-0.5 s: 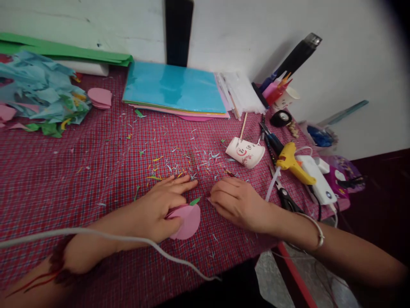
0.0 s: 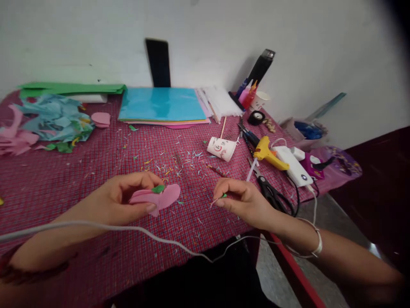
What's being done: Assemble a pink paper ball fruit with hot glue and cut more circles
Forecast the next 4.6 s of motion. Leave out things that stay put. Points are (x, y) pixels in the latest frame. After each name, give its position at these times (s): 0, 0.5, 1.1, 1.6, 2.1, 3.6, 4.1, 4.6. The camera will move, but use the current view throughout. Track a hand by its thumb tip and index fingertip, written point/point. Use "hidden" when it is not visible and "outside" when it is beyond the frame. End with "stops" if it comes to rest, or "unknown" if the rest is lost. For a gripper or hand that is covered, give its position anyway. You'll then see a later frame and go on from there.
pink paper fruit with green leaf: (156, 198) (223, 252) (202, 227) (203, 226) (203, 234) (201, 221) (207, 225) (206, 224)
small green paper leaf with pink stem: (220, 198) (261, 255) (226, 220) (229, 219) (239, 215) (234, 207) (226, 214) (228, 210)
left hand: (158, 203)/(158, 200) (231, 232)/(220, 218) (215, 226)/(204, 202) (210, 222)/(202, 204) (210, 229)/(201, 211) (200, 226)/(193, 209) (205, 218)/(203, 218) (206, 219)/(203, 212)
right hand: (214, 202)/(217, 204) (243, 265)/(245, 271) (220, 223)/(216, 226) (219, 219)/(219, 221) (225, 215)/(227, 217) (224, 209)/(228, 210) (218, 217)/(220, 222) (219, 213)/(220, 217)

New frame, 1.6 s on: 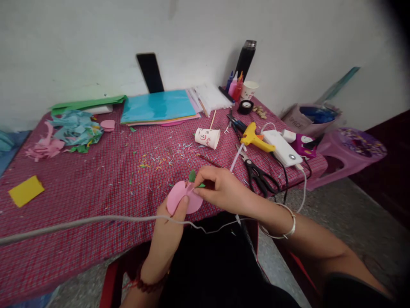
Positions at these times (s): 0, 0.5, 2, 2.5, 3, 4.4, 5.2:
small green paper leaf with pink stem: (199, 187) (201, 181) (197, 174) (194, 181) (196, 178) (192, 181) (184, 179)
left hand: (189, 194)/(185, 182) (189, 199)/(185, 188) (181, 198)/(178, 186) (186, 191)/(186, 194) (188, 193)/(187, 189) (192, 193)/(190, 191) (187, 188)/(187, 192)
right hand: (195, 190)/(194, 191) (195, 184)/(197, 185) (197, 180)/(200, 182) (193, 189)/(194, 191) (195, 185)/(194, 187) (192, 188)/(190, 191) (192, 181)/(188, 176)

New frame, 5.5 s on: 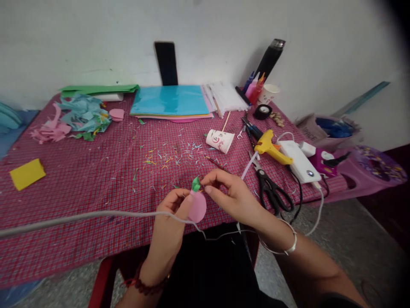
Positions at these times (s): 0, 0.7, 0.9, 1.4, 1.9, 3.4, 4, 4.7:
pink paper fruit with green leaf: (197, 205) (191, 201) (194, 197) (183, 173) (171, 149) (181, 179) (179, 176) (177, 179)
small green paper leaf with pink stem: (196, 187) (203, 198) (203, 200) (182, 168) (162, 136) (183, 172) (180, 180) (173, 169)
yellow hot glue gun: (268, 145) (268, 145) (268, 145) (268, 145) (267, 142) (231, 183) (225, 203) (246, 191)
right hand: (206, 188)/(203, 188) (207, 199)/(206, 199) (208, 200)/(206, 203) (210, 205)/(208, 208) (272, 154)/(272, 143) (220, 199)/(221, 195) (213, 201)/(214, 201) (231, 186)/(228, 184)

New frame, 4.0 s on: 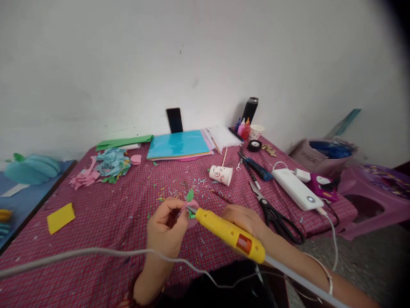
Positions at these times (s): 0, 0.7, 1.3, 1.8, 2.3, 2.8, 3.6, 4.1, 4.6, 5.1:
pink paper fruit with green leaf: (190, 210) (189, 213) (199, 227) (203, 253) (205, 255) (217, 262) (224, 263) (220, 258) (204, 267) (195, 257)
small green paper leaf with pink stem: (192, 214) (185, 205) (206, 228) (260, 293) outside (259, 288) (261, 277) (261, 293) (260, 295) (247, 293)
yellow hot glue gun: (232, 234) (248, 220) (248, 186) stops
left hand: (190, 207)/(190, 209) (185, 205)/(182, 204) (200, 227)/(199, 227) (200, 249)/(187, 239) (198, 253)/(193, 252) (229, 285)/(208, 246) (219, 282)/(209, 249) (216, 269)/(209, 255) (192, 256)/(189, 254) (185, 246)/(182, 245)
right hand: (221, 232)/(222, 232) (234, 217)/(232, 215) (222, 231)/(224, 219) (245, 294)/(251, 299) outside (253, 300)/(253, 292) (255, 282)/(257, 284) (249, 299)/(255, 300) (249, 299)/(255, 300) (237, 303)/(241, 298)

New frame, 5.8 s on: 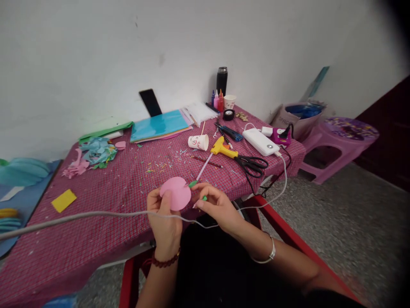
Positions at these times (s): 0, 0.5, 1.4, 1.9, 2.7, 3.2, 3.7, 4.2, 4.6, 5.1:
pink paper fruit with green leaf: (176, 193) (173, 197) (192, 203) (186, 202) (187, 208) (188, 206) (161, 191) (166, 166) (167, 166) (172, 164)
small green paper leaf with pink stem: (204, 199) (204, 202) (211, 208) (208, 207) (200, 190) (199, 189) (198, 180) (194, 190) stops
yellow hot glue gun: (221, 147) (221, 147) (221, 147) (221, 147) (221, 147) (221, 147) (221, 147) (220, 147) (224, 133) (202, 158)
left hand: (169, 190)/(163, 191) (165, 187)/(165, 188) (189, 212)/(189, 208) (188, 201)/(189, 200) (191, 204)/(191, 199) (189, 199)/(187, 192) (168, 184)/(164, 178) (168, 160)/(166, 156) (169, 161)/(166, 158) (175, 158)/(173, 157)
right hand: (196, 204)/(201, 204) (196, 208)/(201, 208) (205, 218)/(208, 215) (200, 212)/(204, 213) (193, 195)/(197, 197) (192, 195)/(198, 197) (198, 181)/(195, 184) (223, 153)/(224, 145) (222, 144)/(219, 143) (196, 166)/(201, 170)

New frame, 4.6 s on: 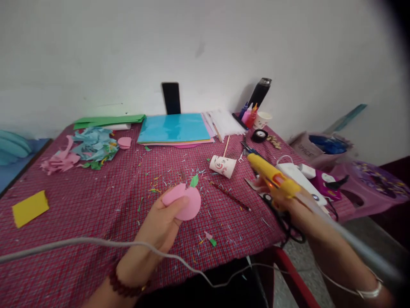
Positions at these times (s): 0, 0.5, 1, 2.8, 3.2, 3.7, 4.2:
pink paper fruit with green leaf: (183, 201) (191, 201) (192, 201) hidden (169, 233) (184, 257) (185, 258)
small green paper leaf with pink stem: (211, 240) (211, 240) (211, 240) (211, 240) (207, 240) (202, 249) (203, 244)
yellow hot glue gun: (274, 175) (241, 210) (239, 208) (258, 186) stops
left hand: (188, 195)/(183, 186) (199, 194)/(192, 187) (201, 195)/(195, 188) unknown
right hand: (268, 190)/(259, 182) (237, 231)/(233, 224) (237, 226)/(233, 224) (212, 248)/(217, 237) (213, 241)/(215, 245) (209, 246)/(200, 258) (213, 238)/(206, 247)

